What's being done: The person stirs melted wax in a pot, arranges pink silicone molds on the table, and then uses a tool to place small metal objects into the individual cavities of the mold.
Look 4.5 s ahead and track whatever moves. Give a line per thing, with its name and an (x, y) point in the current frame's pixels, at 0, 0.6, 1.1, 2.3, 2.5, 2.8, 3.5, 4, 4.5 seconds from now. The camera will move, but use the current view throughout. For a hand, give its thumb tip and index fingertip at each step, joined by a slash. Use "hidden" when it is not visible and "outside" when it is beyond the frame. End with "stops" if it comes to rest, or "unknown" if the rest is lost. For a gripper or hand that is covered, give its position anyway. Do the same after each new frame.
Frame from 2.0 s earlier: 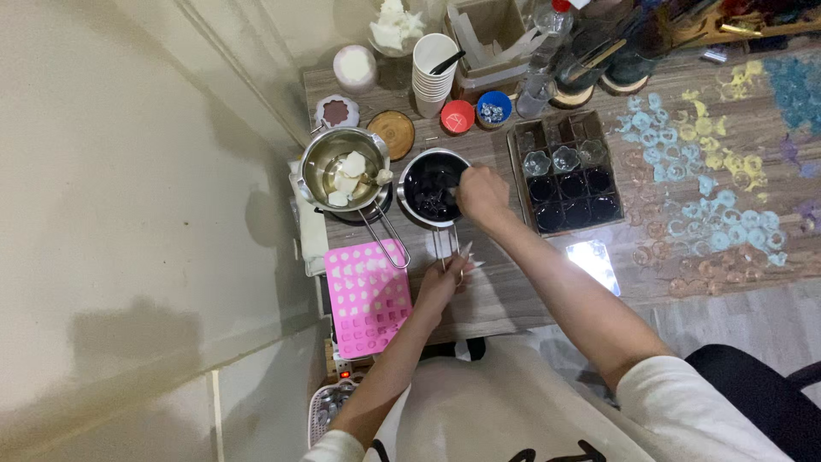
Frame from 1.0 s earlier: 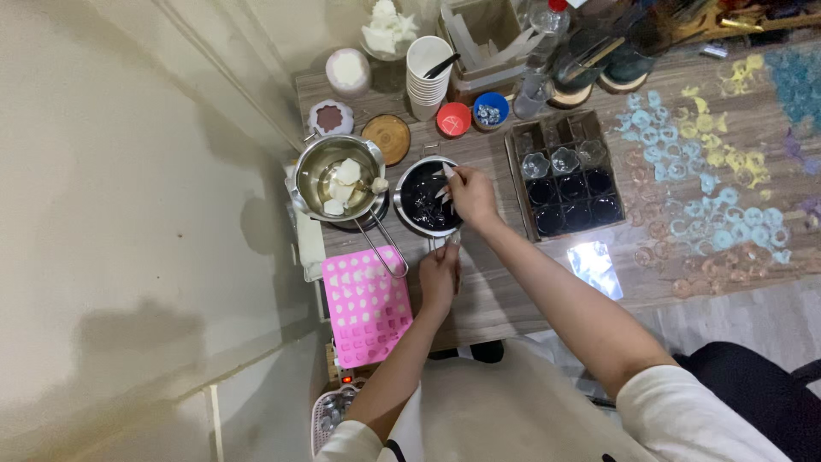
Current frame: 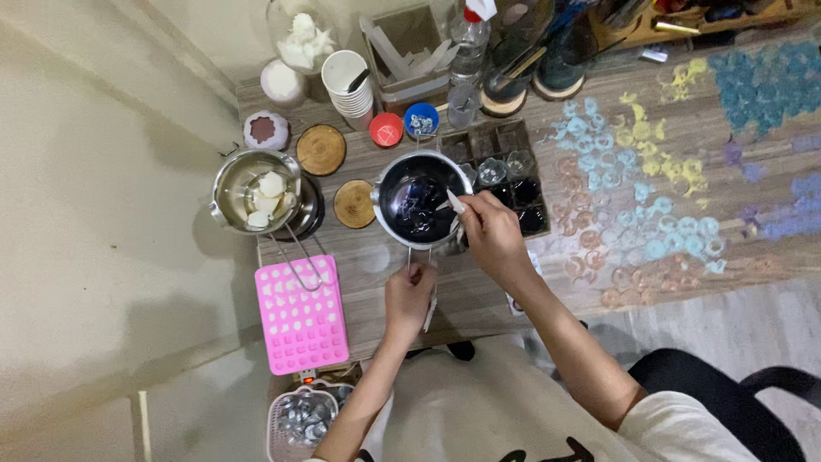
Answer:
steel pot of dark wax: (421, 200) (443, 192) (449, 183) (443, 182) (444, 186) (444, 185) (444, 186) (449, 182) (450, 182)
metal spoon: (444, 205) (494, 179) (492, 177) (504, 159) (489, 173) (492, 182) (493, 168) (500, 181) (515, 163)
left hand: (432, 267)/(434, 282) (458, 252)/(458, 261) (465, 243)/(462, 249) (462, 236)/(458, 247) stops
right hand: (462, 206)/(457, 200) (522, 163)/(509, 167) (512, 162)/(500, 169) (528, 155)/(517, 156) (508, 165)/(498, 168) (518, 168)/(506, 173) (518, 161)/(506, 161) (529, 167)/(517, 171) (539, 156)/(527, 157)

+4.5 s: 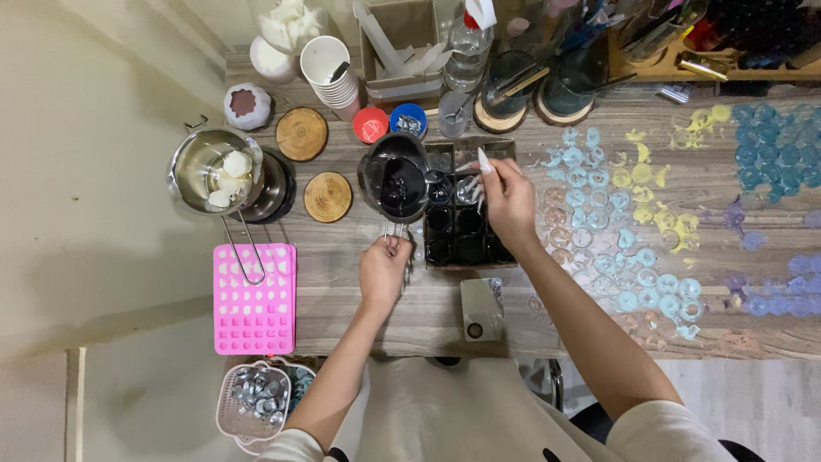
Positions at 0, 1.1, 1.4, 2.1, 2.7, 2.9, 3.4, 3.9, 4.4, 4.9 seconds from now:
metal spoon: (459, 171) (453, 168) (441, 173) (458, 174) (455, 177) (469, 178) (432, 170) (463, 179) (436, 168) (451, 176)
right hand: (485, 167)/(475, 164) (477, 169)/(469, 165) (463, 162)/(452, 164) (479, 170)/(469, 166) (482, 166)/(468, 169) (494, 168)/(482, 169) (453, 168)/(445, 164) (494, 166)/(481, 169) (464, 167)/(454, 162) (483, 163)/(470, 166)

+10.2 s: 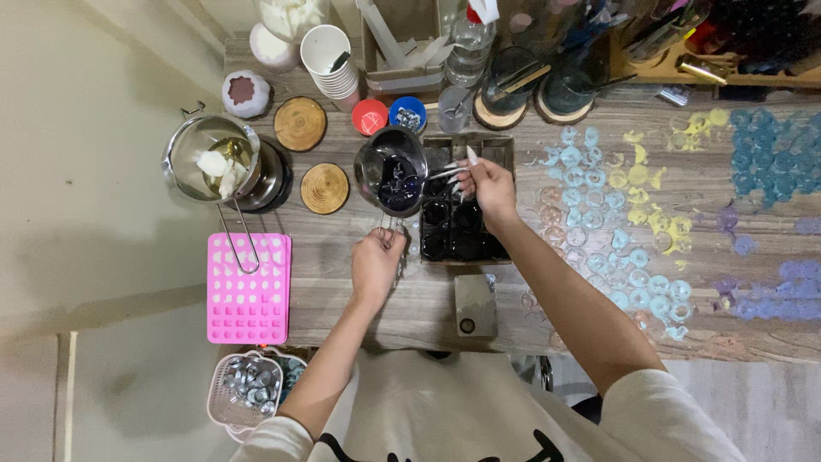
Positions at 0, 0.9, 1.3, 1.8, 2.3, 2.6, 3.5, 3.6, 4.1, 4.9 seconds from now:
steel pot of dark wax: (391, 171) (395, 171) (393, 172) (392, 174) (391, 172) (390, 174) (391, 176) (391, 176) (411, 166) (430, 161)
metal spoon: (444, 173) (444, 173) (471, 174) (439, 169) (472, 174) (452, 165) (468, 173) (473, 172) (508, 182) (512, 184)
left hand: (400, 232)/(392, 243) (401, 234)/(395, 242) (400, 235)/(392, 243) (399, 235)/(392, 244) (398, 234)/(391, 243) (397, 235)/(390, 243) (398, 238)/(393, 245) (397, 235)/(392, 245) (409, 233)/(402, 241) (422, 225)/(413, 237)
right hand: (473, 162)/(459, 164) (469, 163)/(455, 167) (497, 170)/(484, 170) (461, 159)/(449, 162) (498, 165)/(484, 168) (478, 164)/(467, 160) (493, 169)/(480, 170) (497, 172)/(487, 170) (549, 182)/(532, 181) (549, 186)/(532, 184)

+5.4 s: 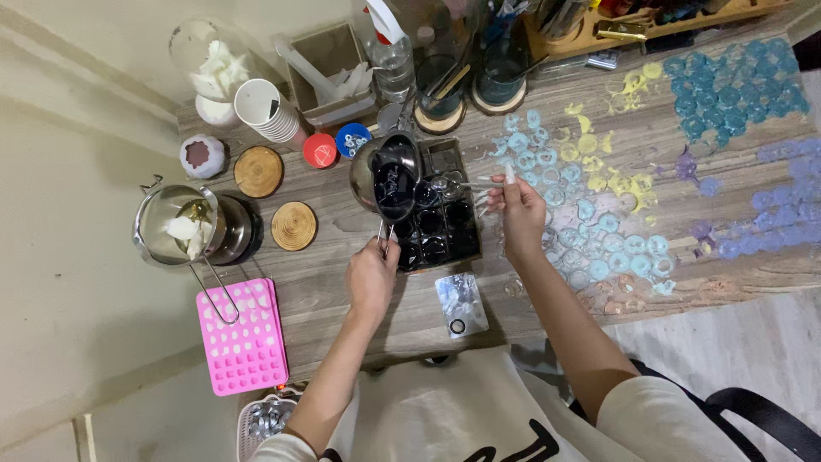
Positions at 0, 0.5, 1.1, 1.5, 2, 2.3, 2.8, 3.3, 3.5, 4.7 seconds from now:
steel pot of dark wax: (387, 177) (387, 179) (388, 177) (389, 175) (391, 173) (391, 170) (392, 169) (395, 172) (396, 171) (403, 167)
metal spoon: (475, 185) (475, 187) (478, 187) (477, 186) (472, 166) (469, 167) (459, 166) (447, 171) (445, 171) (450, 162)
right hand: (509, 180)/(493, 180) (511, 180)/(495, 181) (511, 180)/(496, 180) (511, 178)/(496, 178) (508, 160)/(490, 161) (509, 159)/(493, 159) (498, 158)/(481, 159) (477, 151)/(463, 160) (475, 148)/(461, 156) (480, 145)/(466, 153)

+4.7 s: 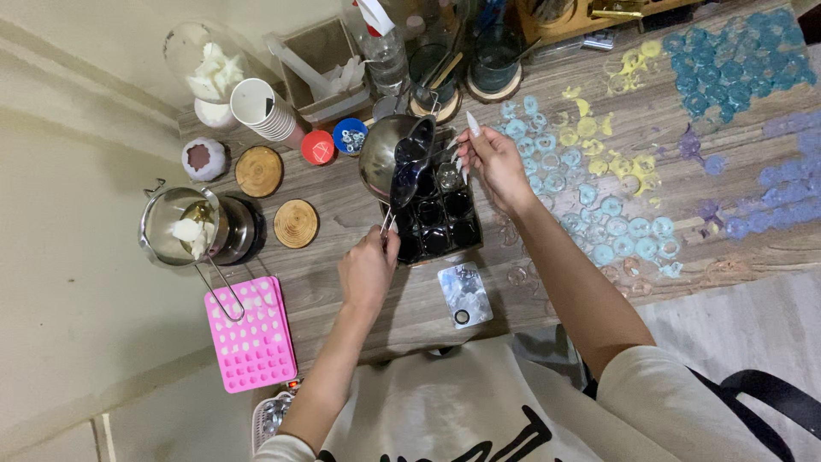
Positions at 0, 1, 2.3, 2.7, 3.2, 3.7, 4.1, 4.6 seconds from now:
steel pot of dark wax: (396, 159) (402, 156) (407, 152) (408, 152) (410, 151) (410, 150) (406, 150) (379, 158)
metal spoon: (445, 150) (447, 148) (451, 148) (452, 147) (453, 146) (454, 146) (452, 146) (422, 153)
left hand: (392, 231)/(382, 241) (392, 230)/(382, 240) (391, 228)/(379, 239) (391, 228)/(379, 236) (393, 227)/(382, 236) (394, 226)/(381, 236) (392, 226)/(379, 237) (370, 232)/(358, 243)
right hand: (474, 130)/(461, 140) (477, 129)/(465, 138) (482, 130)/(468, 139) (484, 129)/(469, 138) (484, 131)/(472, 139) (484, 131)/(472, 139) (482, 130)/(468, 139) (452, 133)/(439, 142)

